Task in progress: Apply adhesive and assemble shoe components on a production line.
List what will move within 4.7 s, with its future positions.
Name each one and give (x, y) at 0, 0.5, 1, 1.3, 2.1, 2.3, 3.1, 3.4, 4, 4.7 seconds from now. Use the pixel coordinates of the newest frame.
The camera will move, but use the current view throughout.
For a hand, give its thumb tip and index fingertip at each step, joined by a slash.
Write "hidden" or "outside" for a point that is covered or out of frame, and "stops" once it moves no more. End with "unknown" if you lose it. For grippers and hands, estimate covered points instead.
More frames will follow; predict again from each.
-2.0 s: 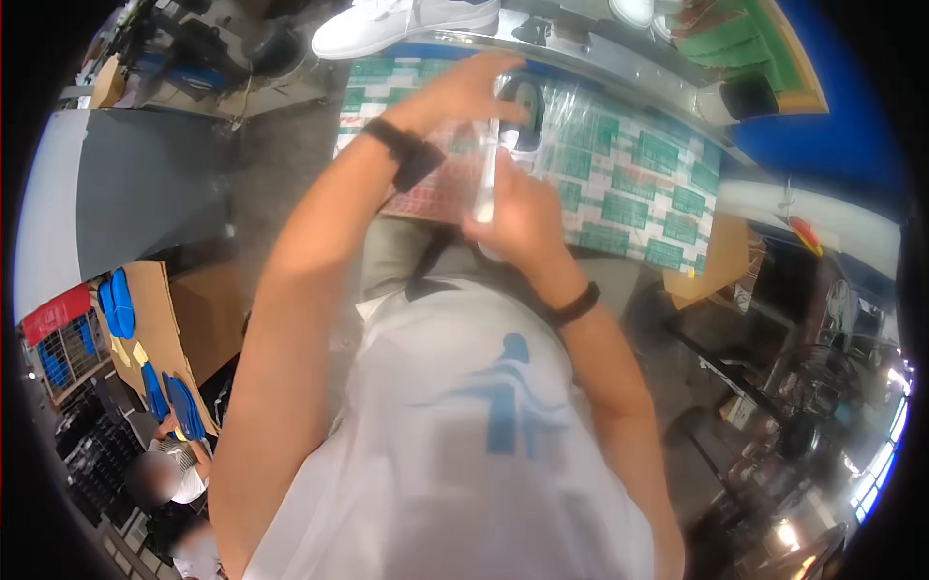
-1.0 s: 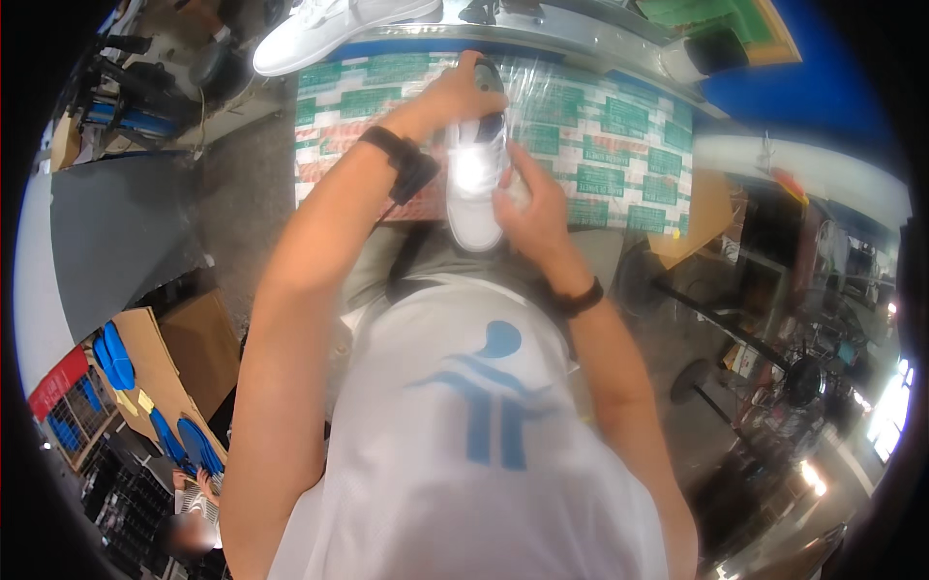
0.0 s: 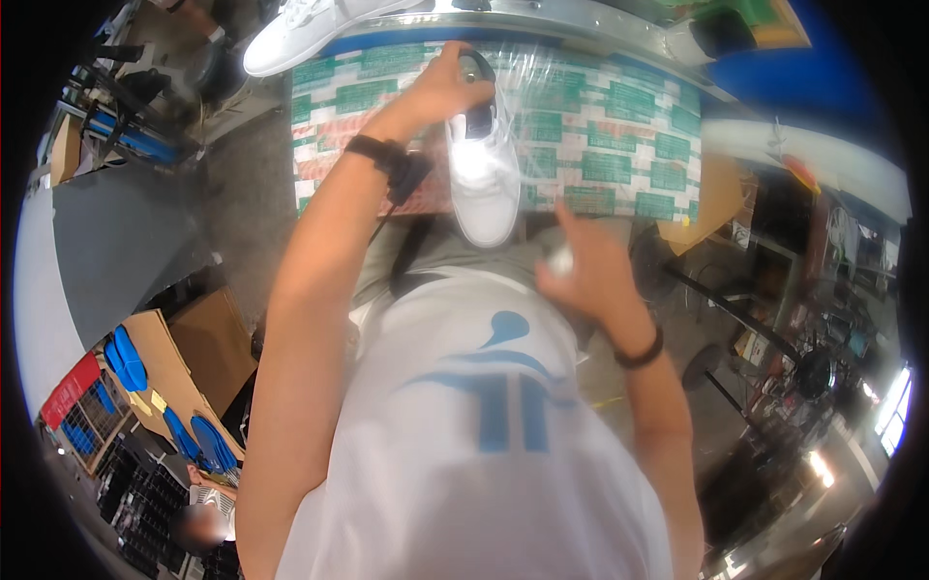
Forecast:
white sneaker on green last: (483, 157) (479, 158) (479, 152) (485, 149) (482, 158) (480, 147) (459, 145) (424, 128) (361, 108) (347, 136)
white sneaker on green last: (319, 26) (319, 26) (319, 26) (319, 26) (319, 26) (319, 26) (319, 26) (319, 26) (319, 26) outside
white-handled lace hook tool: (559, 261) (522, 188) (492, 242) (461, 218) (521, 261) (494, 222) hidden hidden outside (535, 129)
left hand: (491, 88)/(469, 49) (488, 86)/(467, 47) (494, 89)/(467, 49) (501, 88)/(472, 47) (500, 90)/(475, 50) (496, 88)/(471, 50) (422, 90)/(439, 79) (427, 130)/(406, 105) (349, 129)/(326, 75) outside
right hand: (538, 269)/(560, 204) (498, 193)/(508, 144) (470, 252)/(492, 172) (439, 223)/(463, 152) (499, 269)/(519, 197) (480, 237)/(503, 164) (509, 178)/(518, 154) (482, 167)/(487, 149) (416, 10)/outside (403, 139)/(376, 99)

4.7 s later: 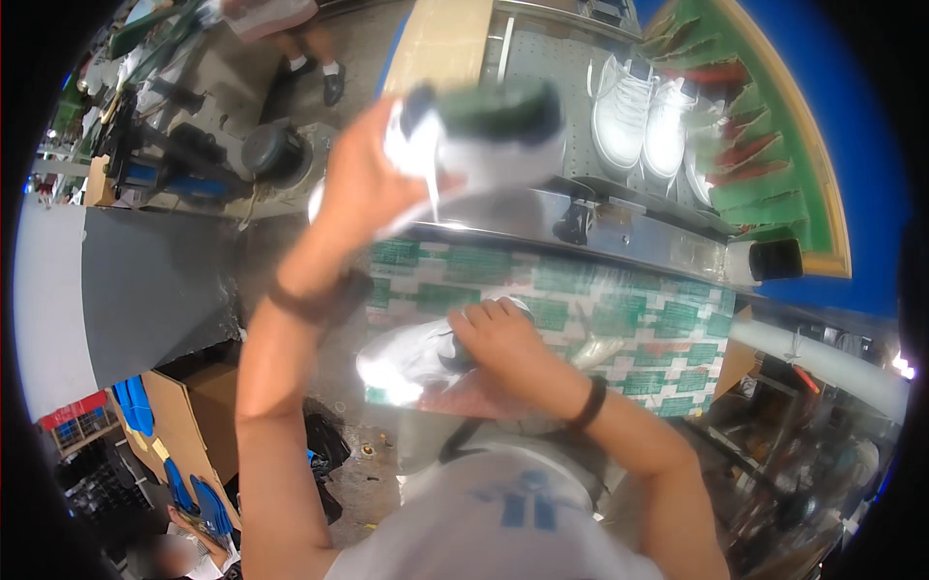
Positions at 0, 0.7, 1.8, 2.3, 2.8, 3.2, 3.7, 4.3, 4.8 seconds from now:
white sneaker on green last: (428, 352) (394, 227) (463, 69) (463, 69) hidden hidden hidden hidden hidden
white sneaker on green last: (450, 152) (436, 23) (436, 23) (436, 23) hidden hidden hidden hidden hidden
white sneaker on green last: (621, 113) (621, 113) (596, 114) (527, 295) (518, 356) (528, 378) stops
white-handled lace hook tool: (592, 352) (592, 352) (592, 352) (592, 352) (614, 382) (526, 430) (471, 470) (563, 477) (552, 435)
left hand: (462, 180)/(428, 111) outside (611, 99)/(593, 89) (529, 332)/(493, 270) (490, 343)/(482, 331) (505, 298)/(481, 257) (538, 341)/(545, 271) (545, 344)/(539, 276) (548, 346)/(541, 276)
right hand: (476, 356)/(458, 316) (469, 251)/(475, 189) (618, 355)/(637, 325) (595, 363)/(603, 337) (595, 382)/(592, 372) (512, 420)/(534, 376) (462, 466)/(458, 432) (550, 469)/(571, 425) (540, 426)/(561, 386)

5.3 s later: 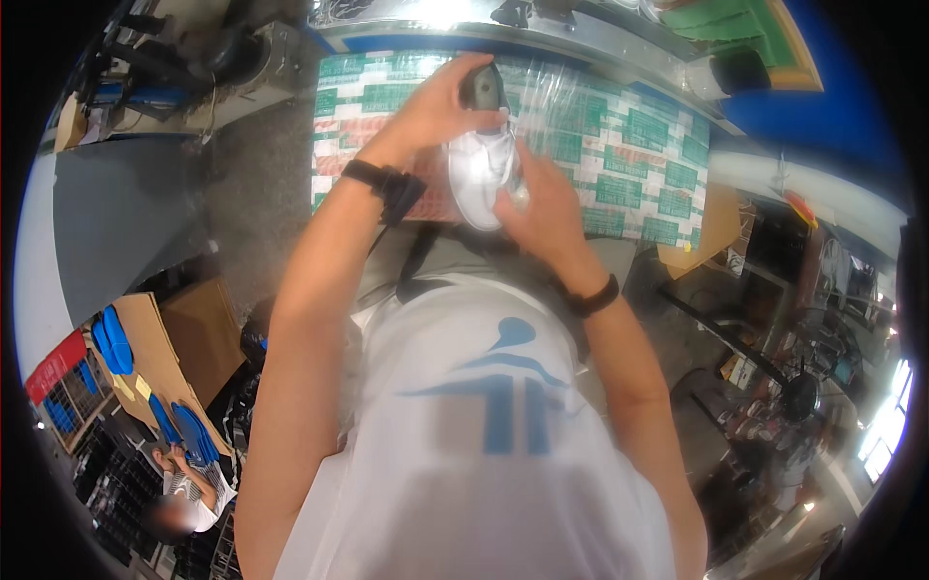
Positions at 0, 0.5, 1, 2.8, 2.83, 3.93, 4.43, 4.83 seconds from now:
white sneaker on green last: (482, 152) (480, 155) (473, 156) outside outside hidden hidden hidden
white sneaker on green last: outside outside outside outside outside (472, 142) (473, 131) (483, 131)
white-handled lace hook tool: (517, 194) (486, 218) (505, 239) (566, 171) (566, 172) (570, 162) (484, 189) (468, 185)
left hand: (503, 118)/(491, 58) (500, 118)/(490, 59) (497, 121)/(492, 62) outside outside (465, 141)/(438, 135) (442, 16)/outside (481, 109)/(477, 48)
right hand: (500, 196)/(519, 142) (477, 216)/(493, 154) (484, 242)/(495, 182) (552, 170)/(584, 132) (551, 170)/(582, 132) (549, 160)/(581, 126) (472, 189)/(480, 128) (446, 198)/(465, 139)

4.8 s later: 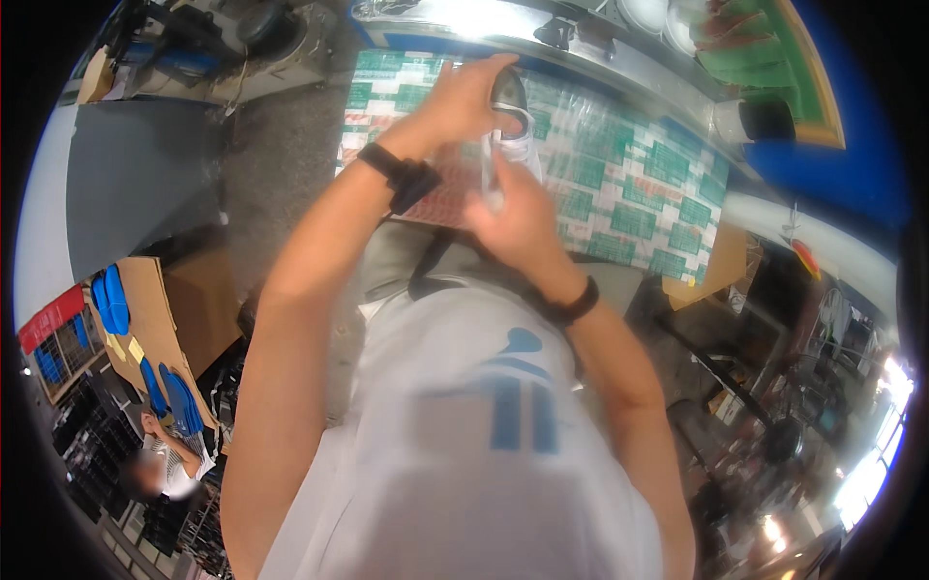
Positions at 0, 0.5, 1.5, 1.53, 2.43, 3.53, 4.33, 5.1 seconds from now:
white sneaker on green last: (511, 145) (510, 157) (496, 159) (498, 159) (499, 159) (497, 154) outside outside
white sneaker on green last: (643, 13) (643, 13) (643, 13) (643, 13) (643, 13) (643, 13) (643, 13) outside
white-handled lace hook tool: (492, 199) (536, 194) (579, 281) (571, 288) (527, 240) (567, 200) (572, 204) (551, 187)
left hand: (513, 124)/(517, 63) (513, 129)/(505, 64) (510, 132)/(508, 64) (513, 132)/(511, 63) (515, 133)/(514, 66) (513, 148)/(473, 92) outside outside
right hand: (469, 208)/(495, 153) (520, 200)/(538, 150) (571, 264)/(587, 212) (559, 274)/(576, 222) (510, 236)/(526, 179) (549, 198)/(586, 159) (560, 195)/(598, 162) (538, 181)/(586, 149)

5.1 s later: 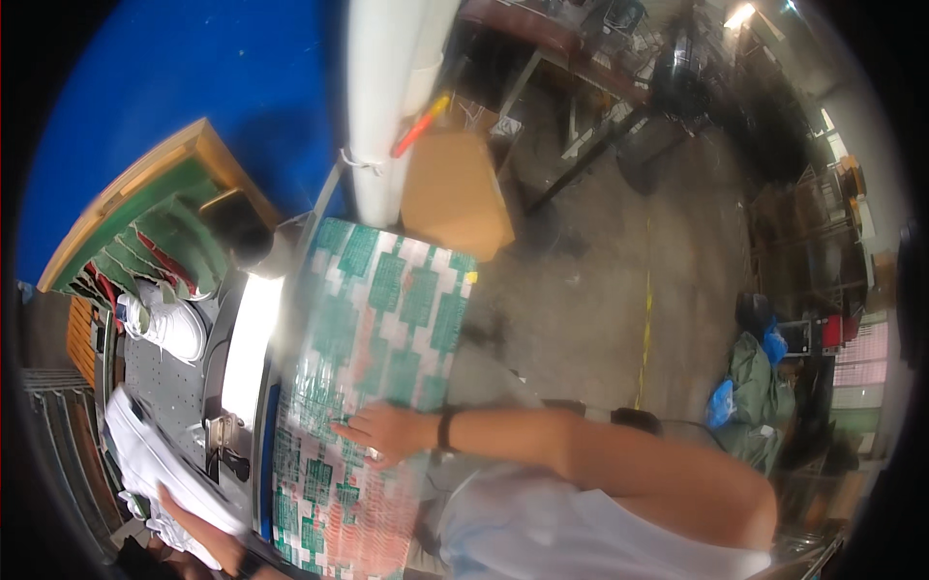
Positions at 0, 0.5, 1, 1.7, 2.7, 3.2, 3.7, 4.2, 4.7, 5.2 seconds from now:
white sneaker on green last: (167, 471) (344, 485) (347, 515) (351, 505) (352, 507) (352, 511) (352, 509) (351, 507) (345, 507) (353, 504)
white-handled lace hook tool: (372, 452) (376, 425) (392, 517) (441, 551) (391, 492) (436, 520) (419, 522) (403, 520) (404, 517) (430, 518)
left hand: (188, 491)/(173, 477) (366, 476)/(333, 490) (327, 492)/(276, 480) (329, 489)/(273, 474) (327, 483)/(271, 470) stops
right hand: (367, 457)/(332, 420) (374, 437)/(338, 406) (389, 511)/(339, 511) (442, 560)/(405, 550) (394, 506)/(348, 479) (430, 519)/(378, 512) (414, 532)/(369, 509) (404, 520)/(358, 505) (404, 529)/(361, 505) (426, 523)/(380, 509)

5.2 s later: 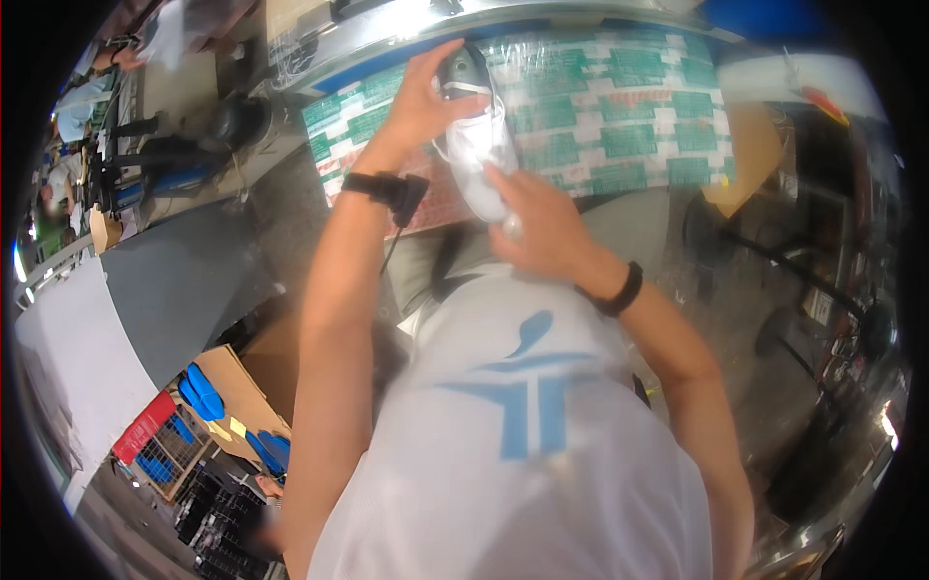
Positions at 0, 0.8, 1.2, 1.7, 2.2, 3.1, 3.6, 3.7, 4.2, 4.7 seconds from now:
white sneaker on green last: (476, 138) (476, 137) (474, 137) (471, 142) (435, 129) (297, 0) stops
white sneaker on green last: hidden hidden hidden outside outside outside outside outside (444, 75) (457, 144)
white-handled lace hook tool: (511, 226) (523, 211) (506, 207) (540, 185) (503, 171) (528, 158) (536, 163) (535, 165) (533, 144) (549, 156)
left hand: (487, 103)/(463, 42) (483, 102)/(459, 42) (485, 107)/(461, 46) (451, 111)/(423, 52) (417, 110)/(389, 108) outside outside outside (459, 78)/(411, 60) (416, 118)/(408, 115)
right hand: (498, 226)/(495, 166) (513, 209)/(514, 149) (499, 206)/(504, 144) (516, 196)/(518, 138) (495, 176)/(485, 139) (521, 159)/(517, 130) (528, 165)/(527, 139) (528, 165)/(526, 139) (527, 147)/(530, 127) (529, 161)/(535, 132)

